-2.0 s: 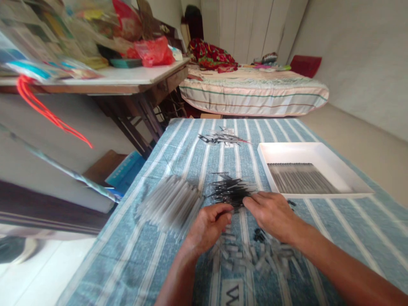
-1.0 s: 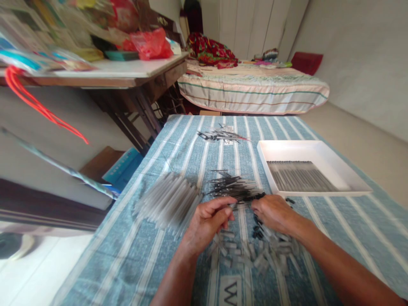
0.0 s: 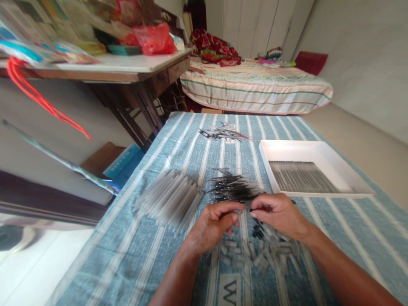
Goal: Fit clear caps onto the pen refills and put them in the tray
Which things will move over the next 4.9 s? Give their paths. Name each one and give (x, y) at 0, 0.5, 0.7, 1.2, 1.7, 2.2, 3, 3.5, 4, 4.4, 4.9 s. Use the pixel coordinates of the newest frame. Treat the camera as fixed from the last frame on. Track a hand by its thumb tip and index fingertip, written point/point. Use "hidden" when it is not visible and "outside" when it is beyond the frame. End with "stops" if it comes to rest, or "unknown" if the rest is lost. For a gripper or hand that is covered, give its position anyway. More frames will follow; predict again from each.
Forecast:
translucent grey pen barrel: (237, 212) (237, 213) (237, 213) (238, 215) (237, 216) (238, 217) (238, 218) (239, 219) (237, 214) (239, 211) (229, 199)
small black pen tip: (251, 210) (246, 211) (245, 211) (245, 211) (243, 213) (244, 215) hidden hidden hidden hidden hidden
left hand: (240, 217)/(247, 210) (241, 219)/(249, 210) (242, 218)/(249, 211) (243, 220)/(251, 216) (242, 221)/(249, 220) (240, 222)/(245, 225) (240, 223)/(245, 225) (242, 225)/(245, 227) (239, 221)/(243, 222) (237, 220)/(241, 226) (231, 204)/(227, 209)
right hand: (253, 212)/(254, 215) (249, 213)/(246, 212) (248, 213)/(245, 212) (248, 214)/(246, 214) (247, 216)/(243, 217) (245, 216)/(250, 226) (244, 216)/(252, 227) (245, 214)/(251, 228) (244, 209)/(252, 222) (243, 207)/(252, 220) (264, 198)/(270, 210)

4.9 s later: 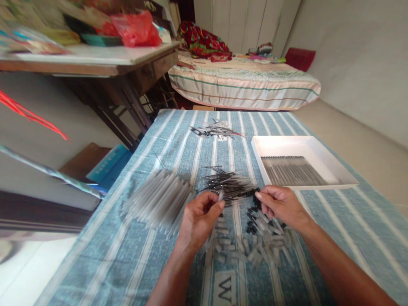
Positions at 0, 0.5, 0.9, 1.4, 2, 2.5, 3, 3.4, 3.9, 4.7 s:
translucent grey pen barrel: (221, 198) (212, 210) (211, 205) (213, 202) (213, 202) (216, 203) (219, 206) (220, 207) (221, 206) (222, 210)
small black pen tip: hidden (203, 184) (194, 185) (194, 185) (193, 185) (195, 186) (199, 188) (199, 188) (198, 190) (199, 193)
left hand: (224, 203)/(220, 208) (215, 194)/(208, 197) (211, 192)/(204, 195) (211, 191)/(205, 194) (211, 193)/(205, 194) (213, 194)/(208, 195) (216, 196)/(210, 197) (219, 197)/(212, 199) (218, 198)/(214, 201) (219, 199)/(217, 202)
right hand: (256, 195)/(262, 207) (248, 216)/(254, 223) (255, 214)/(260, 222) (259, 218)/(263, 223) (261, 223)/(265, 229) (248, 230)/(250, 233) (241, 233)/(240, 230) (240, 231)/(240, 229) (242, 227)/(238, 225) (241, 223)/(240, 229)

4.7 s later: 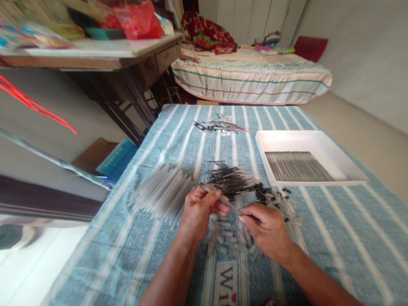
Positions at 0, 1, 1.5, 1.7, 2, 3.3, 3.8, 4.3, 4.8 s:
translucent grey pen barrel: (224, 202) (314, 148) (318, 162) (319, 162) hidden hidden hidden hidden hidden
small black pen tip: (201, 185) (304, 135) hidden hidden hidden hidden hidden hidden hidden
left hand: (222, 192)/(219, 195) (229, 192)/(223, 195) (229, 192)/(224, 196) (226, 190)/(220, 193) (220, 190)/(217, 192) (214, 201)/(217, 206) (215, 206)/(219, 209) (201, 196)/(204, 201) (192, 200)/(194, 202)
right hand: (243, 216)/(241, 221) (320, 156)/(318, 159) (321, 166)/(322, 164) (322, 166)/(324, 164) unknown

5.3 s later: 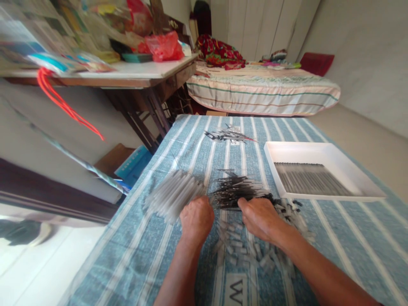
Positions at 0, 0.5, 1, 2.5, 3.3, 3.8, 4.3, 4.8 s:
translucent grey pen barrel: hidden (226, 202) (225, 203) (229, 200) (240, 210) (240, 214) stops
left hand: (207, 205)/(208, 210) (222, 208)/(223, 211) (222, 208)/(225, 208) (233, 207)/(231, 204) (241, 218)/(241, 219) (242, 221)/(243, 221) (240, 221)/(242, 226) (242, 222)/(242, 227)
right hand: (247, 213)/(244, 211) (260, 196)/(255, 194) (262, 194)/(257, 192) (247, 222)/(248, 227) (253, 207)/(249, 204) (253, 210)/(249, 213) (252, 211)/(251, 215) (250, 212)/(253, 217)

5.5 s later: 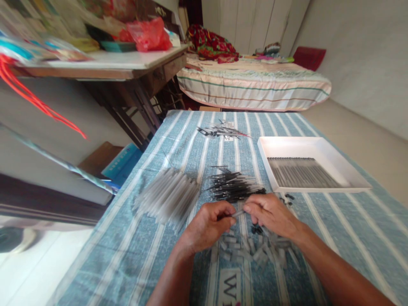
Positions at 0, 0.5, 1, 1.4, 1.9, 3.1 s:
translucent grey pen barrel: (236, 214) (237, 215) (235, 210) (229, 202) (219, 193) (215, 199)
left hand: (237, 221)/(237, 225) (237, 223)/(237, 224) (234, 215)/(239, 219) (229, 208)/(228, 211) (223, 196)/(218, 203) (218, 191)/(215, 190)
right hand: (243, 207)/(252, 221) (243, 208)/(253, 221) (239, 202)/(251, 216) (248, 194)/(256, 208) (264, 213)/(269, 220) (236, 225)/(238, 225)

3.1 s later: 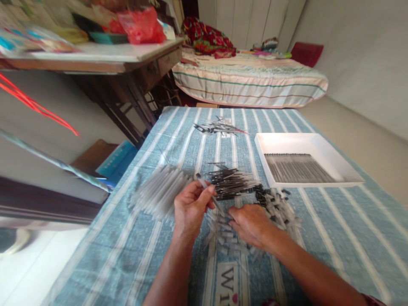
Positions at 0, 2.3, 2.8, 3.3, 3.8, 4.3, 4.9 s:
translucent grey pen barrel: (211, 196) (319, 153) (315, 162) (319, 166) hidden hidden hidden
small black pen tip: (198, 176) (309, 143) hidden hidden hidden hidden hidden
right hand: (233, 221)/(235, 221) (327, 163)/(325, 166) (323, 166)/(325, 167) (324, 168)/(327, 174) (300, 185)/(296, 187) (242, 203)/(236, 203) (250, 197)/(244, 197)

